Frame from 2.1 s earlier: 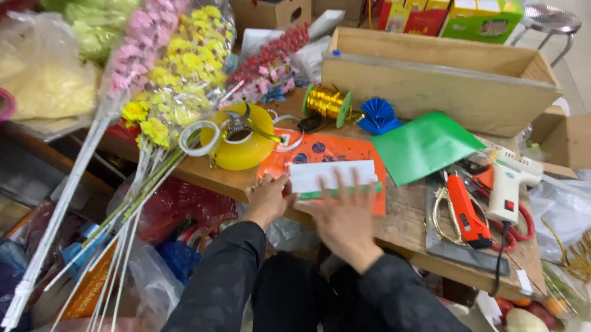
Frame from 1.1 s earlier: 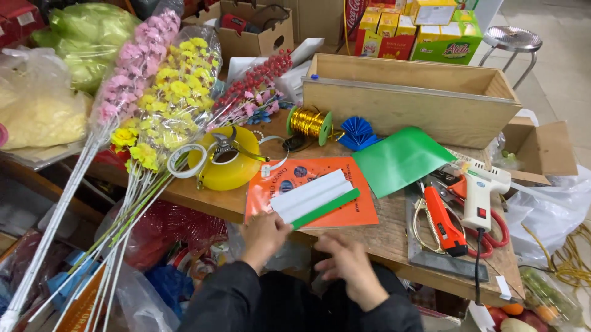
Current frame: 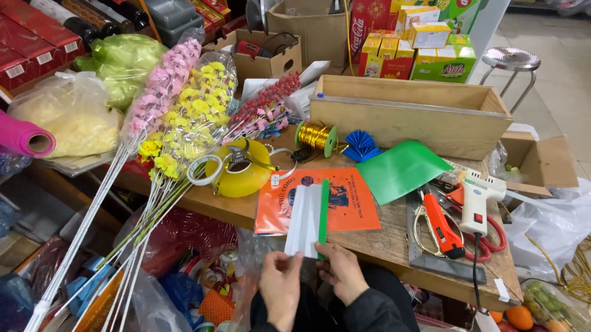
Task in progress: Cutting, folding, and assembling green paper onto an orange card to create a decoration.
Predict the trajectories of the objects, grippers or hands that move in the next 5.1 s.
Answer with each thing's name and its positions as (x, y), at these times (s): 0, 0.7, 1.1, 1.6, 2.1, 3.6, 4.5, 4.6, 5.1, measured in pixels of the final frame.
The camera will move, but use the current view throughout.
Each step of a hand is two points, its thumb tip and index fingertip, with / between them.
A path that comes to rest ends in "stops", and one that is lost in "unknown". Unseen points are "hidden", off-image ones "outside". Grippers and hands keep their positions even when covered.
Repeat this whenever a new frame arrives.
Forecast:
pleated green paper with white back: (307, 218) (312, 208) (323, 210) (322, 207) (321, 207) (320, 208) stops
left hand: (295, 249)/(285, 254) (315, 220)/(316, 217) (310, 220)/(308, 218) (308, 216)/(302, 215) (308, 217)/(302, 215) (307, 218)/(301, 216) (284, 219)/(274, 217) stops
right hand: (319, 244)/(325, 250) (341, 218)/(335, 220) (340, 216)/(338, 215) (341, 212)/(339, 210) (340, 214)/(340, 211) (311, 230)/(316, 214) stops

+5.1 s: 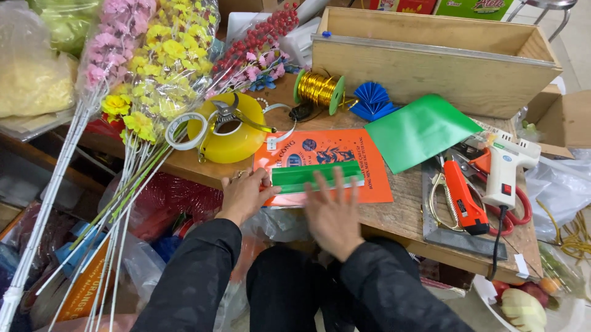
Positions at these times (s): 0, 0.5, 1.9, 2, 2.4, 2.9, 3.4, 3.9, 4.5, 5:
pleated green paper with white back: (317, 177) (319, 176) (336, 210) (335, 205) (328, 188) (325, 190) (328, 187) stops
left hand: (279, 191)/(265, 188) (296, 181)/(285, 164) (332, 202)/(327, 160) (323, 200)/(332, 173) (311, 189)/(316, 181) (316, 201)/(315, 202) (315, 193)/(309, 191) (315, 190)/(299, 190) (310, 188)/(295, 190) (310, 186)/(295, 189)
right hand: (314, 203)/(315, 186) (366, 196)/(378, 179) (345, 224)/(346, 217) (349, 214)/(350, 204) (347, 190)/(339, 184) (339, 205)/(337, 201) (345, 195)/(348, 190) (352, 192)/(351, 193) (352, 188)/(354, 190) (352, 187)/(354, 189)

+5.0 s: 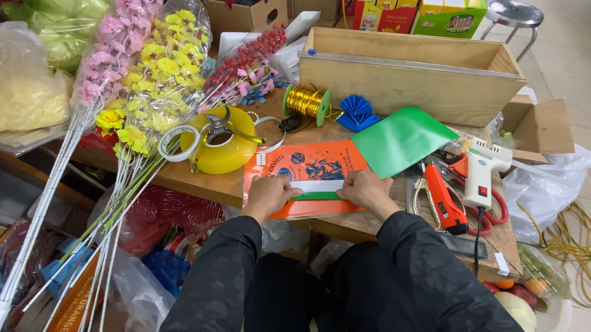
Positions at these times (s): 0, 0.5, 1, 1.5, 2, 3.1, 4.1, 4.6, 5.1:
pleated green paper with white back: (317, 190) (316, 191) (315, 189) (313, 190) (312, 190) (316, 189) (319, 188) (329, 188) (315, 182)
left hand: (301, 192)/(287, 196) (301, 190)/(283, 196) (299, 193)/(283, 197) (295, 195)/(281, 198) (294, 193)/(282, 196) (296, 195)/(282, 196) (305, 185)/(291, 167) (330, 170)/(327, 172) (307, 201)/(309, 167)
right hand: (343, 192)/(345, 194) (343, 194)/(346, 194) (344, 195)/(345, 194) (342, 194)/(343, 194) (310, 208)/(307, 190) (311, 215)/(317, 187) (358, 214)/(357, 191) (353, 205)/(359, 190) (331, 184)/(331, 179)

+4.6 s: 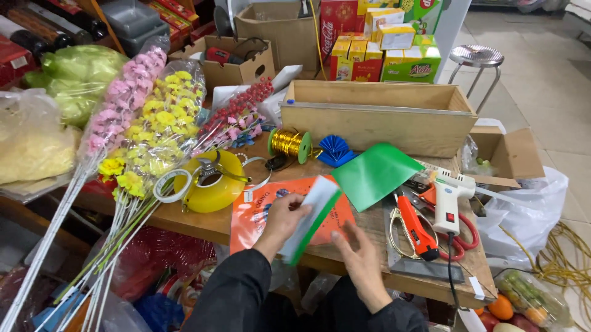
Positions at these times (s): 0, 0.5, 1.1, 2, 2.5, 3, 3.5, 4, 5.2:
pleated green paper with white back: (311, 219) (296, 215) (302, 229) (303, 228) (301, 227) (306, 234) (305, 233) (302, 233) (295, 237)
left hand: (311, 203)/(308, 205) (289, 232)/(288, 201) (294, 236)/(297, 237) (291, 230)/(286, 229) (288, 237)/(286, 230) (298, 237)/(293, 236) (295, 235)/(289, 239) (289, 235)/(288, 233) (281, 238)/(284, 233)
right hand: (330, 234)/(338, 220) (311, 216)/(311, 212) (315, 235)/(312, 232) (319, 227)/(317, 225) (321, 232)/(321, 227) (316, 235)/(319, 236) (315, 235)/(317, 230) (313, 238)/(316, 229) (293, 236)/(295, 237)

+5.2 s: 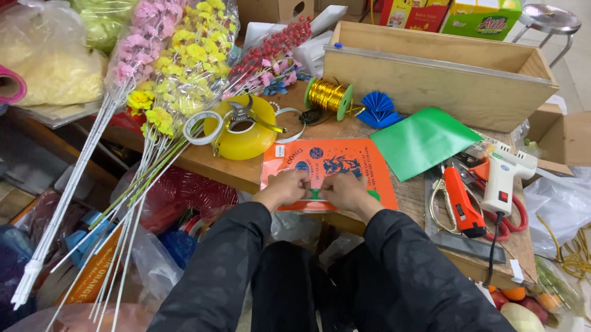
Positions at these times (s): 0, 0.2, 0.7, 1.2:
right hand: (322, 194)/(324, 195) (324, 195)/(324, 195) (320, 200)/(326, 189) (330, 198)/(339, 193)

